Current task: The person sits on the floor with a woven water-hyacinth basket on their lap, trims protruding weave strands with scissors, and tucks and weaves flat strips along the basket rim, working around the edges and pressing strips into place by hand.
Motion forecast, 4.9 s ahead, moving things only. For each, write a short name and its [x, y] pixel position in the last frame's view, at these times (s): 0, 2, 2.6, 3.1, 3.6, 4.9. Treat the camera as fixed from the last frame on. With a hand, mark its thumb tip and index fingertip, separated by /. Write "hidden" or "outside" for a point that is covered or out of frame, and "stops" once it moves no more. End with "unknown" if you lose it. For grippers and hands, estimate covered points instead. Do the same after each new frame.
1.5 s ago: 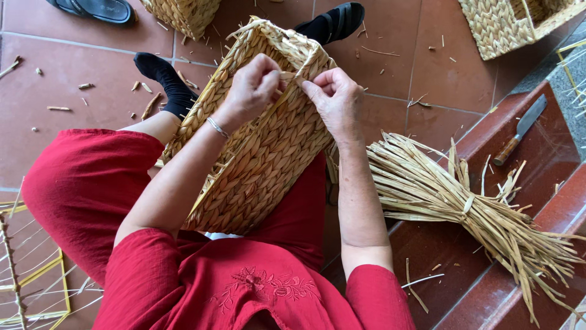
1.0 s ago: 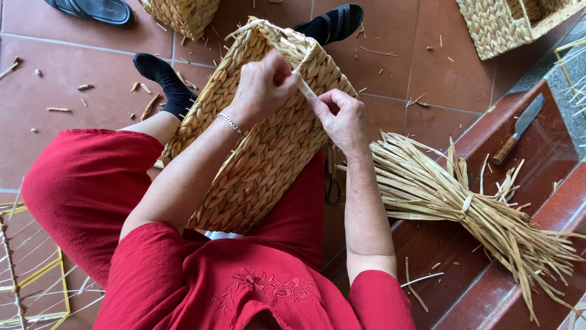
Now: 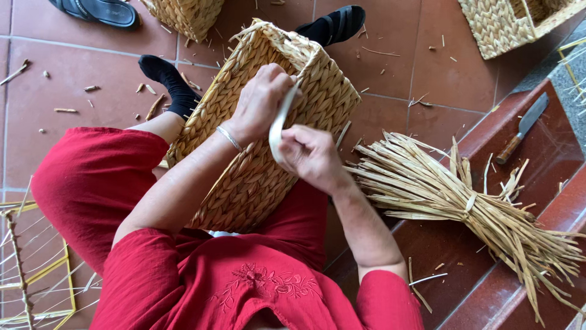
flat dried water-hyacinth strip: [277, 126] [205, 37] [230, 37] [247, 33] [233, 22] [331, 150]
left hand: [292, 93]/[292, 85] outside [276, 83]/[279, 68] [292, 85]/[291, 70] [292, 80]/[290, 78] [293, 83]/[293, 78]
right hand: [287, 140]/[289, 142] [299, 96]/[302, 75] [299, 95]/[302, 72] [302, 96]/[304, 72] [300, 93]/[321, 52] [391, 225]/[391, 229]

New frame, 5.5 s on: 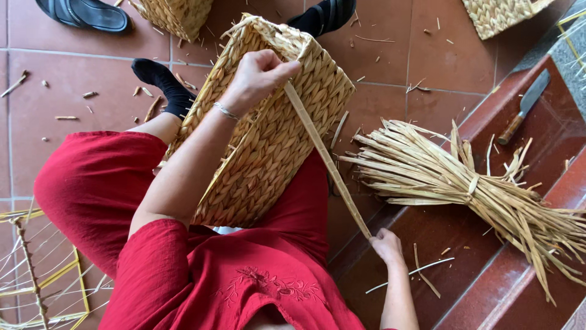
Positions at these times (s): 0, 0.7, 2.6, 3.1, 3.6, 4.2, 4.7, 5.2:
flat dried water-hyacinth strip: [328, 158] [298, 114] [171, 38] [182, 46] [192, 52] [208, 62] [220, 54] [217, 55]
left hand: [292, 66]/[285, 74] [282, 84]/[277, 88] [156, 24]/[161, 26] unknown
right hand: [369, 236]/[377, 239] [301, 125]/[315, 136] [279, 79]/[291, 69] [286, 96]/[297, 39] [281, 95]/[299, 42] [285, 97]/[299, 39] [287, 87]/[300, 44] [289, 85]/[297, 78]

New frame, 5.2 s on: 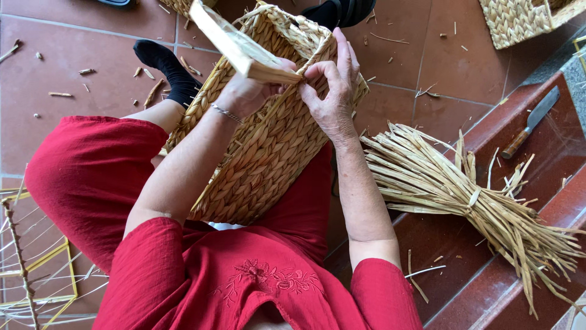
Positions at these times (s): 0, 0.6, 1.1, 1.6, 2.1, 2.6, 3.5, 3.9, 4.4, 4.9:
flat dried water-hyacinth strip: [229, 44] [271, 44] [320, 135] [321, 162] [310, 128] [300, 129] [247, 117] [172, 40] [179, 50] [174, 47]
left hand: [279, 58]/[291, 65] [286, 80]/[291, 70] [286, 88]/[294, 70] [284, 90]/[291, 79] [296, 74]/[292, 72] [295, 91]/[291, 88] [268, 75]/[273, 75] [159, 21]/[165, 29] [75, 3]/outside outside/[57, 0]
right hand: [301, 83]/[312, 77] [312, 110]/[323, 117] [364, 215]/[366, 218] [355, 245]/[357, 245] [329, 158]/[334, 144] [299, 143]/[306, 158] [294, 80]/[311, 43] [287, 85]/[304, 52] [291, 102]/[310, 43] [289, 99]/[308, 45]

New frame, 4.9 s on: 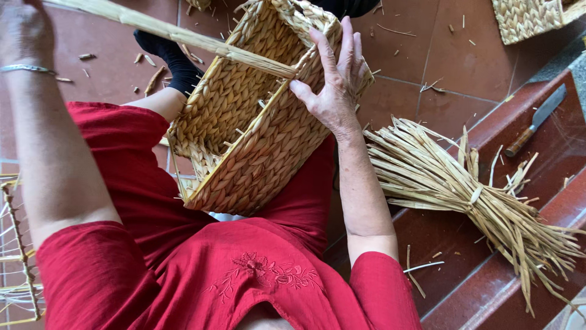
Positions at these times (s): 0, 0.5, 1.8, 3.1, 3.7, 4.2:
flat dried water-hyacinth strip: [174, 32] [218, 43] [228, 39] [315, 154] [310, 157] [293, 127]
left hand: outside [266, 62]/[271, 66] [276, 70]/[283, 63] [279, 81]/[285, 80] [294, 71]/[285, 75] [284, 86]/[286, 74]
right hand: [291, 89]/[313, 32] [291, 86]/[312, 32] [290, 80]/[323, 36] [346, 233]/[353, 234] [320, 153]/[325, 135] [291, 137]/[297, 150]

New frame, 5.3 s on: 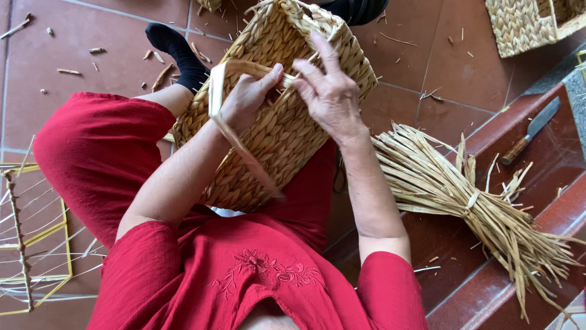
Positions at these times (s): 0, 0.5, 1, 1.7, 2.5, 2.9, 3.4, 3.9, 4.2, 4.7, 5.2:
flat dried water-hyacinth strip: [218, 101] [205, 39] [208, 47] [222, 50] [254, 49] [267, 48] [269, 57] [306, 129] [315, 158] [307, 135] [293, 131]
left hand: [278, 65]/[282, 83] [169, 9]/[166, 14] outside [189, 34]/[214, 47] [279, 81]/[280, 66] [287, 85]/[288, 72] [283, 74]/[290, 79] [287, 90]/[293, 80] [284, 91]/[289, 80] [287, 90]/[283, 87] [287, 96]/[282, 95]
right hand: [295, 72]/[298, 62] [296, 73]/[295, 65] [313, 104]/[294, 91] [313, 97]/[294, 87] [315, 102]/[297, 86] [288, 98]/[299, 85] [298, 102]/[306, 106] [337, 186]/[340, 191] [344, 232]/[350, 234] [316, 153]/[322, 140] [288, 148]/[295, 162]

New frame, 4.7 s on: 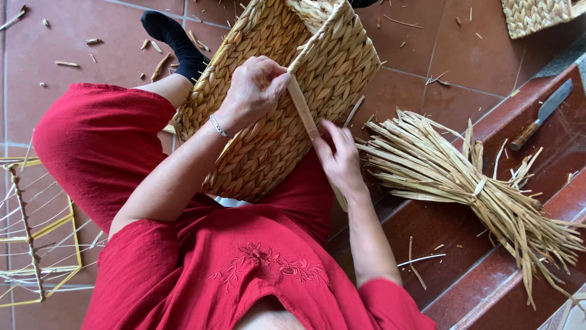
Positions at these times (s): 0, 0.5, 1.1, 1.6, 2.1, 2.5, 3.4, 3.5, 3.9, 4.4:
flat dried water-hyacinth strip: [309, 124] [295, 120] [267, 131] [207, 85] [227, 47] [230, 48] [253, 46] [249, 47] [256, 46] [255, 47]
left hand: [287, 77]/[283, 74] [287, 83]/[282, 82] [285, 91]/[281, 81] [234, 40]/[241, 46] [143, 5]/[145, 13] [143, 8]/[157, 27] [276, 77]/[279, 70] stops
right hand: [319, 142]/[324, 128] [290, 137]/[297, 152] [262, 164]/[272, 167] [287, 70]/[293, 68] [290, 89]/[293, 58] [293, 90]/[293, 63] [292, 92]/[295, 56] [291, 92]/[294, 56] [291, 93]/[294, 56] [291, 89]/[301, 77]

